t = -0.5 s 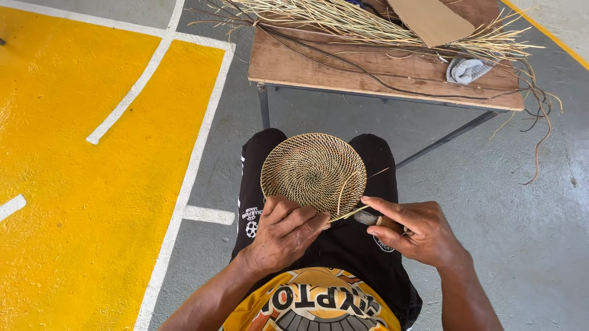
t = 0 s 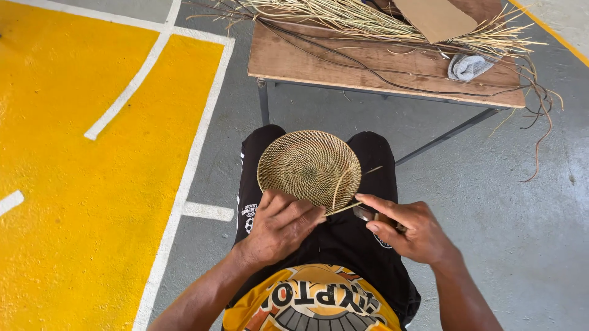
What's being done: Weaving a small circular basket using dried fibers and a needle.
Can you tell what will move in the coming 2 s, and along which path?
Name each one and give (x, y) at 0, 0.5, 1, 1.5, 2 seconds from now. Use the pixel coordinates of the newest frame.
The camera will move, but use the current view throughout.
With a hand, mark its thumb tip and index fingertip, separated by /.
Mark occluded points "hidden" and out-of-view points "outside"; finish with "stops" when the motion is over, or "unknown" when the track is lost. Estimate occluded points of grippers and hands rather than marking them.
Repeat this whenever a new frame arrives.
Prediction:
small round woven basket: (309, 172) (307, 174) (310, 174) (274, 161) (279, 175)
small knife with wooden handle: (375, 217) (361, 222) (376, 215) (449, 172) (363, 63)
left hand: (320, 228)/(326, 214) (321, 223)/(325, 209) (323, 224)/(327, 211) (288, 200)/(286, 187) (297, 200)/(293, 189)
right hand: (368, 231)/(362, 200) (349, 230)/(361, 191) (362, 223)/(366, 191) (443, 164)/(450, 146) (359, 68)/(367, 58)

